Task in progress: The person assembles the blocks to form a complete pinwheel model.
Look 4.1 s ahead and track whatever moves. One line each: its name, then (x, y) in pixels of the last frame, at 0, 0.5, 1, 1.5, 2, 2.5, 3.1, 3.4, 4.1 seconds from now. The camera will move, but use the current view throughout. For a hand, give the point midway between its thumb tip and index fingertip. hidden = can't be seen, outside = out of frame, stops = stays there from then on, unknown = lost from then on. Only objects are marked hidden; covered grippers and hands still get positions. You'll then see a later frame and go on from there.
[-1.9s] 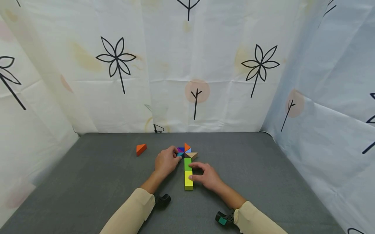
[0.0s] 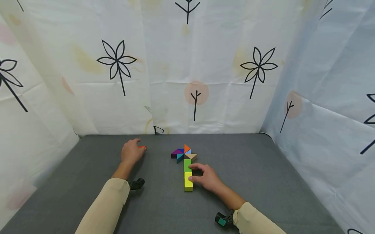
orange triangular block: (142, 149) (141, 148) (143, 147) (151, 147) (161, 151) (169, 158) (171, 165) (171, 166) (173, 168)
left hand: (141, 145) (139, 148) (142, 147) (150, 147) (161, 150) (169, 157) (171, 165) (171, 165) (171, 171)

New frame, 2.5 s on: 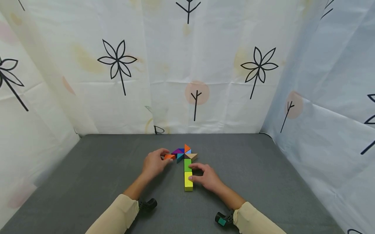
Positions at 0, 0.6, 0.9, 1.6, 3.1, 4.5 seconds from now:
orange triangular block: (169, 157) (171, 165) (171, 166) (173, 168) (182, 165) (182, 161)
left hand: (170, 157) (172, 165) (171, 165) (171, 171) (182, 168) (182, 166)

